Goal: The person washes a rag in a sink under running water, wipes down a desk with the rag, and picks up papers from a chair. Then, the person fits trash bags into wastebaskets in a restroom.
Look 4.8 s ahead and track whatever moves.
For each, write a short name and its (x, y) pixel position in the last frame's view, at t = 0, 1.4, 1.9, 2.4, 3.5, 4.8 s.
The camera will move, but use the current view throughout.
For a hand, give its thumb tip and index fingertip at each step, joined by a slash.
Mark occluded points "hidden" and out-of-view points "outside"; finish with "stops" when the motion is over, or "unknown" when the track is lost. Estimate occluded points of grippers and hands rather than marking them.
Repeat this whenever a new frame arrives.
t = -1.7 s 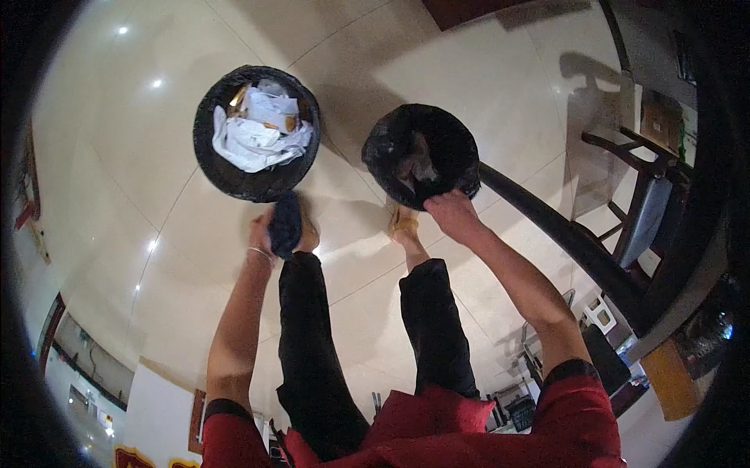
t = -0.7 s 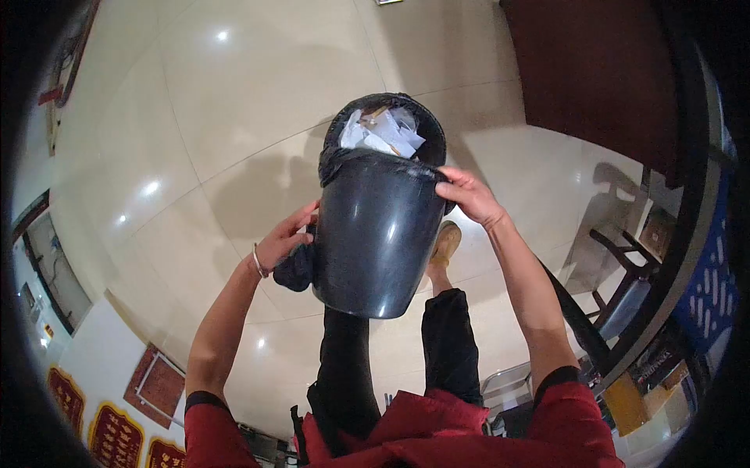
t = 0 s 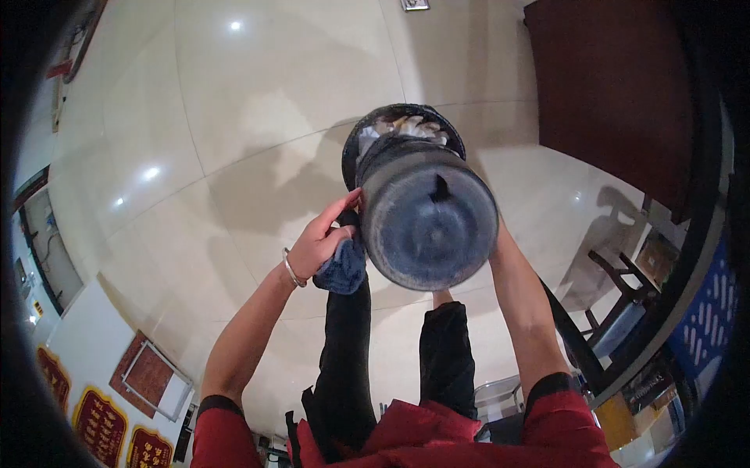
dark blue rag: (342, 267) (399, 304) (394, 313) (384, 349) (105, 396) (53, 305)
black wastebasket with black liner: (427, 215) (528, 213) (529, 228) (537, 248) hidden hidden
left hand: (348, 235)/(356, 192) (399, 285)/(401, 281) (388, 291)/(391, 285) (366, 334)/(369, 324) (101, 389)/(100, 395) (53, 304)/(53, 305)
right hand: (463, 159)/(448, 165) (511, 238)/(510, 236) (507, 250)/(512, 237) (480, 325)/(496, 303) (145, 210)/(158, 193) (39, 164)/(39, 164)

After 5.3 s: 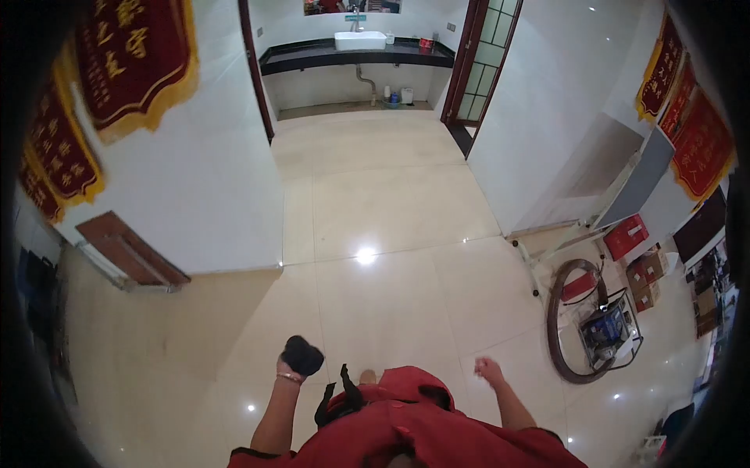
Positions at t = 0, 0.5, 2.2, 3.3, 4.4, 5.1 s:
dark blue rag: (302, 356) (332, 195) (345, 31) (353, 32) stops
left hand: (310, 355)/(310, 355) (326, 188)/(325, 189) (342, 30)/(342, 29) (347, 31)/(352, 31) (348, 37)/(349, 38) (352, 31)/(352, 31)
right hand: (478, 364)/(476, 364) (487, 262)/(488, 263) (369, 29)/(368, 30) (360, 33)/(361, 31) (354, 32)/(354, 34) (357, 34)/(355, 35)

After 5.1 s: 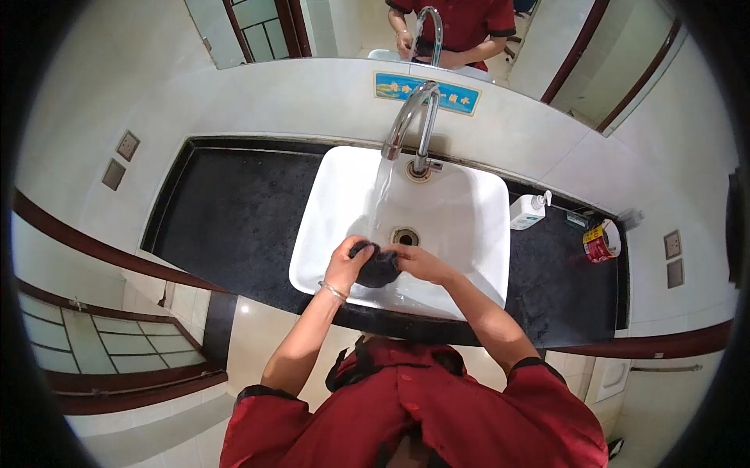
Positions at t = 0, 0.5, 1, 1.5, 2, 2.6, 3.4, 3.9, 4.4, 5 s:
dark blue rag: (376, 266) (378, 259) (369, 246) (385, 256) (392, 266) (418, 269) (392, 264) (399, 262) (382, 248) (395, 253)
left hand: (370, 249)/(371, 245) (342, 243)/(338, 238) (359, 227)/(372, 225) (369, 235)/(378, 231) (376, 238)/(389, 238) (387, 240)/(404, 237) (385, 233)/(399, 234) (385, 247)/(393, 243) (385, 243)/(394, 237) (390, 251)/(396, 256)
right hand: (391, 258)/(385, 249) (381, 240)/(377, 245) (532, 208)/(530, 210) (548, 192)/(542, 200) (528, 211)/(509, 225) (388, 248)/(382, 242) (382, 237)/(389, 247) (393, 223)/(399, 231) (370, 247)/(377, 249) (397, 276)/(388, 268)

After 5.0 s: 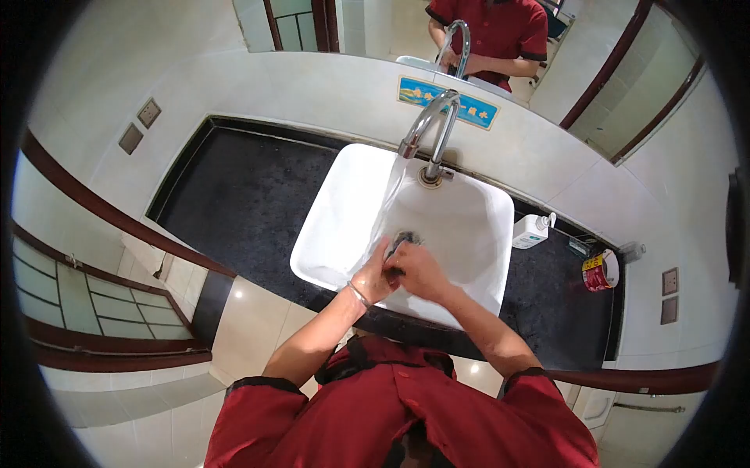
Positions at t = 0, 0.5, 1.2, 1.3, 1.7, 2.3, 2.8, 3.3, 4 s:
dark blue rag: (397, 252) (399, 258) (395, 268) (397, 259) (384, 247) (386, 265) (362, 246) (373, 254) (399, 251)
left hand: (393, 249)/(398, 255) (399, 250)/(402, 236) (387, 241)/(399, 240) (396, 244)/(403, 245) (359, 231)/(374, 232) (377, 242)/(373, 234) (361, 244)/(369, 250) (358, 249)/(373, 252) (392, 247)/(405, 243)
right hand: (397, 275)/(389, 265) (413, 253)/(411, 235) (380, 241)/(390, 242) (399, 232)/(403, 234) (386, 250)/(392, 245) (386, 260)/(385, 257) (358, 259)/(363, 253) (376, 230)/(372, 233) (414, 232)/(391, 220)

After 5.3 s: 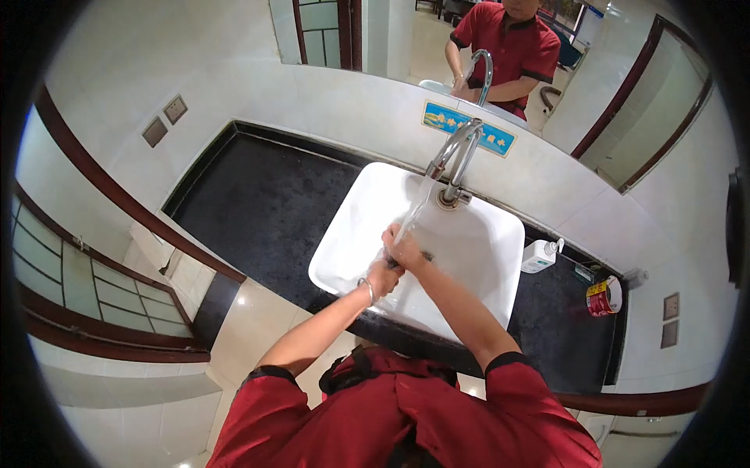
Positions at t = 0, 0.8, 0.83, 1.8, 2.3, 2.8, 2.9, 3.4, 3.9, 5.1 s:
dark blue rag: (391, 261) (398, 243) (398, 243) (421, 254) (434, 260) (422, 262) (419, 261) (411, 266) (416, 269) (395, 230)
left hand: (407, 267)/(402, 270) (397, 238)/(406, 251) (397, 238)/(404, 253) (432, 272)/(430, 274) (431, 261)/(443, 276) (433, 258)/(434, 264) (434, 265)/(428, 269) (423, 273)/(418, 266) (411, 270)/(419, 281) (398, 248)/(394, 243)
right hand: (379, 232)/(384, 239) (457, 205)/(461, 197) (458, 206)/(460, 197) (414, 233)/(407, 227) (449, 235)/(435, 220) (426, 206)/(412, 223) (412, 211)/(407, 231) (408, 239)/(410, 233) (425, 224)/(409, 243) (419, 265)/(428, 245)

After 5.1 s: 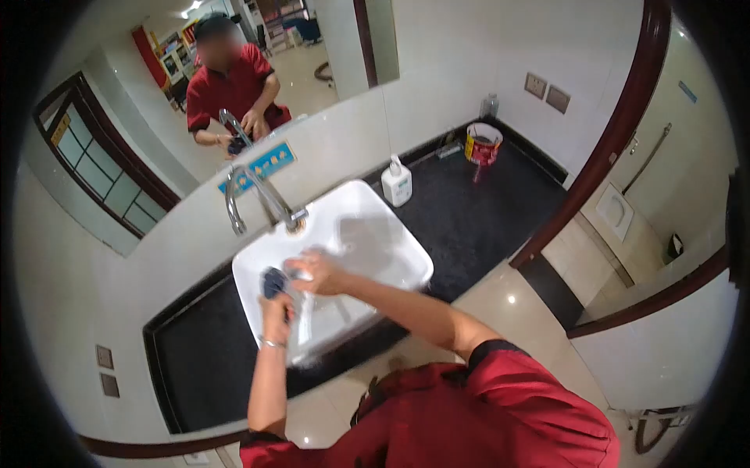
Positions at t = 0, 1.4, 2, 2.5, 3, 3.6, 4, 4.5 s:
dark blue rag: (275, 284) (615, 390) outside hidden hidden hidden hidden hidden
left hand: (288, 292)/(285, 292) (616, 376)/(615, 376) outside outside unknown
right hand: (304, 287)/(295, 270) (620, 405)/(618, 404) unknown

